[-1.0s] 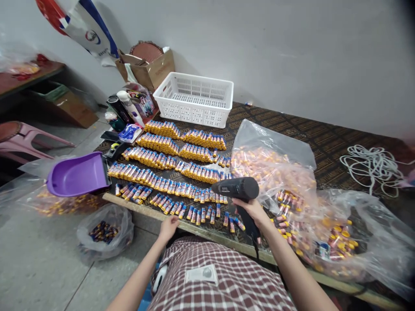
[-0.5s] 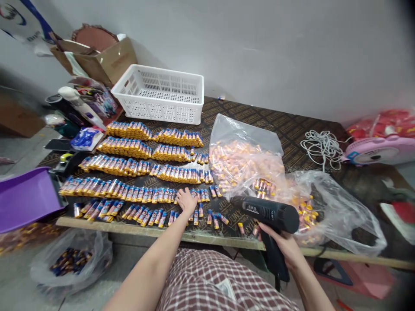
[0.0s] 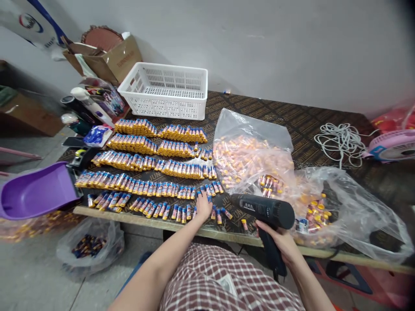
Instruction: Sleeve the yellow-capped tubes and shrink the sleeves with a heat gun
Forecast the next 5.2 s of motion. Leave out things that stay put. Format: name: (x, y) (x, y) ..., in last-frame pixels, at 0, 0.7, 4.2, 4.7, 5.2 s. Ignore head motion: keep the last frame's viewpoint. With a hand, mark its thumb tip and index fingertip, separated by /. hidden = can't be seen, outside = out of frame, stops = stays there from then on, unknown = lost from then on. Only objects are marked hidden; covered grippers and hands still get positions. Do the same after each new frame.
black heat gun: (270, 217) (227, 203) (148, 187) (179, 189) (146, 179)
left hand: (210, 203)/(207, 195) (145, 240)/(141, 236) unknown
right hand: (257, 222)/(257, 225) (220, 212)/(221, 210) (138, 198)/(147, 195) (171, 197)/(176, 198) (134, 190)/(144, 188)

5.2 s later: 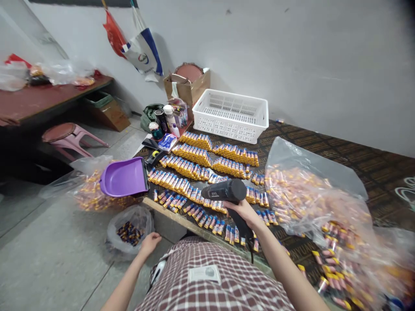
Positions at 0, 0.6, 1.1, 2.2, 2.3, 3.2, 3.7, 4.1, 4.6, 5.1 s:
black heat gun: (230, 195) (325, 269) (358, 286) (284, 230) (295, 237) (238, 201) (299, 238) (265, 224) (332, 257) (304, 244)
left hand: (160, 238)/(161, 239) (227, 207)/(215, 195) (239, 222)/(241, 210) (224, 200)/(222, 195) (225, 200)/(222, 194) (188, 212)/(190, 210) (215, 200)/(207, 189) (209, 202)/(204, 192) (242, 216)/(235, 203) (226, 207)/(218, 197)
right hand: (223, 203)/(224, 203) (311, 268)/(306, 273) (341, 283)/(332, 286) (275, 233)/(272, 232) (287, 240)/(284, 239) (233, 207)/(232, 208) (289, 242)/(289, 245) (259, 231)/(260, 234) (319, 255)/(314, 258) (294, 245)/(292, 249)

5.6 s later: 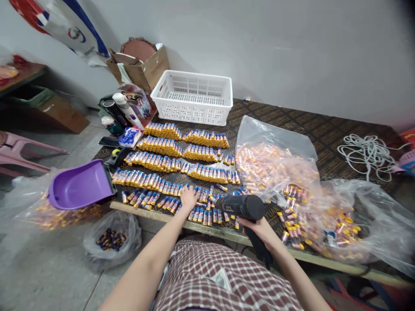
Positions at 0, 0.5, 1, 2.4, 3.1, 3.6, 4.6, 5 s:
black heat gun: (245, 211) (221, 197) (226, 201) (215, 197) (188, 191) (159, 181) (223, 207) (206, 219)
left hand: (198, 194)/(193, 188) (160, 201)/(159, 196) (181, 196)/(183, 193) (180, 182)/(174, 176) (143, 219)/(143, 217) (117, 234)/(117, 235) (130, 221)/(130, 218) (135, 203)/(136, 200)
right hand: (238, 219)/(241, 219) (215, 205)/(216, 203) (218, 209)/(221, 207) (208, 204)/(211, 205) (182, 199)/(187, 200) (151, 190)/(158, 190) (214, 211)/(217, 215) (197, 223)/(200, 228)

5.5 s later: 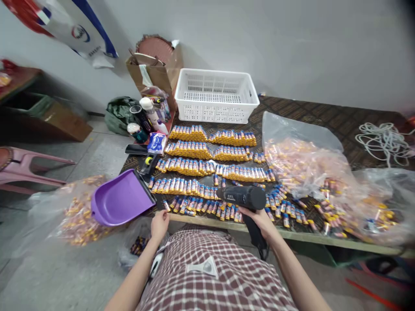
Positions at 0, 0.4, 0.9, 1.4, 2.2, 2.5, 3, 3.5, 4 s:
black heat gun: (245, 201) (212, 191) (224, 192) (235, 197) (287, 212) (258, 202) (241, 195) (269, 201) (238, 190)
left hand: (168, 214)/(169, 212) (154, 215)/(156, 213) (167, 187)/(165, 184) (184, 185)/(176, 177) (222, 188)/(217, 182) (196, 183)/(188, 178) (197, 185)/(193, 180) (213, 187)/(209, 181) (165, 197)/(165, 195)
right hand: (240, 208)/(241, 209) (206, 201)/(208, 202) (218, 201)/(220, 198) (232, 207)/(233, 206) (279, 216)/(275, 219) (254, 210)/(256, 214) (238, 204)/(238, 203) (261, 206)/(261, 207) (233, 198)/(234, 201)

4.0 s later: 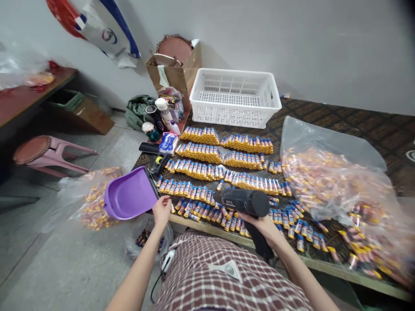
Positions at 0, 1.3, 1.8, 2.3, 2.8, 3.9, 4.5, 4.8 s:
black heat gun: (246, 206) (205, 186) (254, 206) (297, 229) (325, 246) (244, 206) (192, 188) (174, 182)
left hand: (170, 200)/(170, 197) (154, 199)/(156, 197) (189, 190)/(179, 177) (182, 188)/(179, 177) unknown
right hand: (239, 214)/(240, 216) (198, 196)/(203, 197) (245, 213)/(244, 215) (288, 236)/(283, 238) (315, 250)/(309, 253) (238, 215)/(238, 216) (185, 198)/(191, 196) (167, 191)/(174, 189)

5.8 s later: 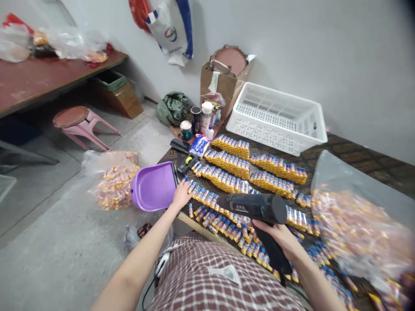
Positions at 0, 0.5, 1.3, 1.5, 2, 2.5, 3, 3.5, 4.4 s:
black heat gun: (259, 213) (306, 251) (333, 271) (305, 249) (256, 212) (324, 258) (385, 304) outside (300, 237)
left hand: (190, 193)/(189, 183) (197, 191)/(195, 182) (231, 218)/(230, 209) (204, 218)/(203, 213) (183, 218)/(185, 214) (227, 206)/(216, 191) (231, 213)/(229, 196) (279, 241)/(274, 220) (193, 227)/(191, 223)
right hand: (252, 220)/(250, 223) (299, 257)/(292, 255) (327, 278)/(316, 276) (298, 256)/(291, 254) (251, 222)/(249, 221) (313, 262)/(308, 262) (375, 307)/(357, 305) outside (298, 248)/(292, 247)

